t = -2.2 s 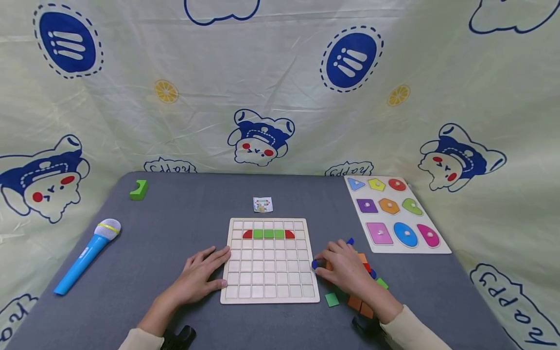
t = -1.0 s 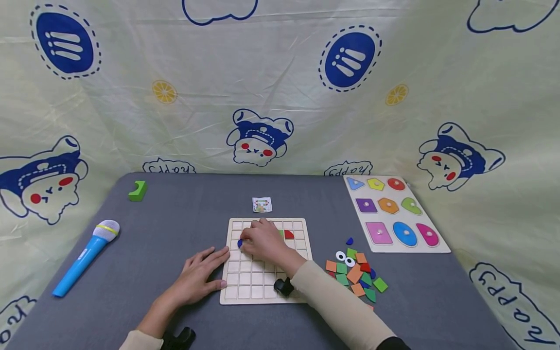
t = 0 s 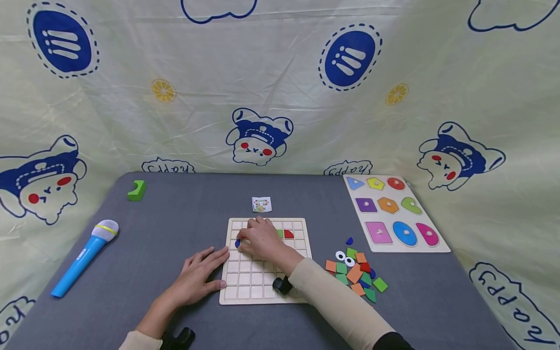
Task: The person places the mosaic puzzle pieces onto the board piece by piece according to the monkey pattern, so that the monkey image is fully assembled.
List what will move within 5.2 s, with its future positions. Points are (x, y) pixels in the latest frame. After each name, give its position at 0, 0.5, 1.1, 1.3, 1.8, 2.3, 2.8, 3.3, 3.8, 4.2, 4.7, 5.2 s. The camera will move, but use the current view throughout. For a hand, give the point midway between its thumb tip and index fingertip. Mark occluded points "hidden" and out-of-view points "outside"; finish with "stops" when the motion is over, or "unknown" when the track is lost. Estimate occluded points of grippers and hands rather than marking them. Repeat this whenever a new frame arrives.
orange square tile: (331, 265) (331, 265) (331, 265) (331, 265) (331, 265) (331, 265) (329, 262) (320, 256) (280, 250) (253, 244) (246, 244) (246, 244)
right hand: (249, 242) (249, 242) (276, 238) (301, 242) (341, 258) (340, 262) (339, 262) (329, 257) (292, 250) (267, 244) (260, 242) (260, 241)

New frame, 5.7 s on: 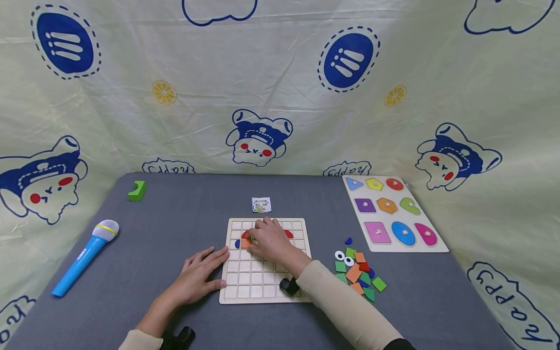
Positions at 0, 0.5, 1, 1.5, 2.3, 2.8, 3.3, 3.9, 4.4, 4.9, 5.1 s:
round white eye tile: (339, 256) (339, 256) (339, 256) (339, 256) (340, 255) (339, 255) (317, 251) (268, 243) (258, 242) stops
right hand: (259, 241) (277, 240) (325, 248) (339, 250) (348, 254) (348, 253) (325, 251) (278, 244) (268, 241) stops

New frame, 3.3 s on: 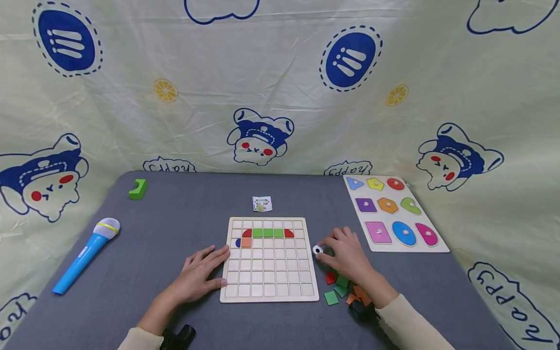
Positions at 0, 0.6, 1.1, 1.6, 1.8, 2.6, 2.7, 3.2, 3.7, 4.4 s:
round white eye tile: (318, 251) (269, 243) (259, 241) stops
right hand: (326, 250) (279, 243) (269, 240) (269, 242) (269, 243) (295, 239) (300, 239) (341, 246) (356, 256) (349, 252)

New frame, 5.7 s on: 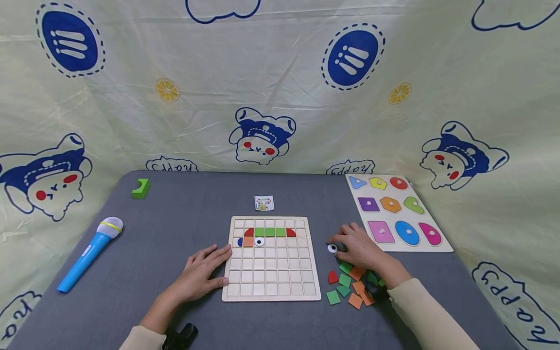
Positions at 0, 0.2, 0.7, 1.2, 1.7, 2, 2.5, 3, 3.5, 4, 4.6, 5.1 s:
round white eye tile: (333, 248) (334, 249) (319, 247) (288, 242) (281, 241) stops
right hand: (339, 247) (340, 247) (328, 247) (299, 242) (292, 241) (292, 241) (292, 243) (296, 239) (331, 237) (357, 245) (366, 255) (370, 256)

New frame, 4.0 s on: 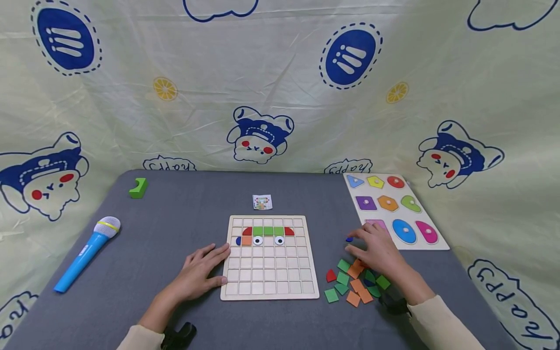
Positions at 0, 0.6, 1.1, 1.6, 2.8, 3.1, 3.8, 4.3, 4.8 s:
orange square tile: hidden (361, 254) (361, 255) (361, 256) (291, 240) stops
right hand: (355, 243) (363, 253) (368, 254) (367, 254) (301, 239) (300, 240) (302, 238) (337, 232) (360, 238)

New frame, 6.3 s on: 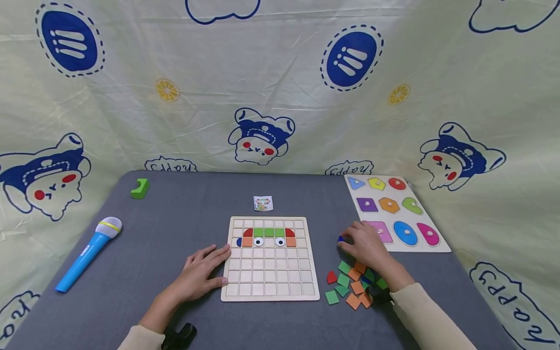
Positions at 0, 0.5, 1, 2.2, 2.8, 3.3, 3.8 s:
blue semicircle tile: (341, 239) (309, 240) (301, 241) stops
right hand: (348, 240) (318, 241) (308, 241) (308, 241) (332, 251) (342, 274) (341, 279)

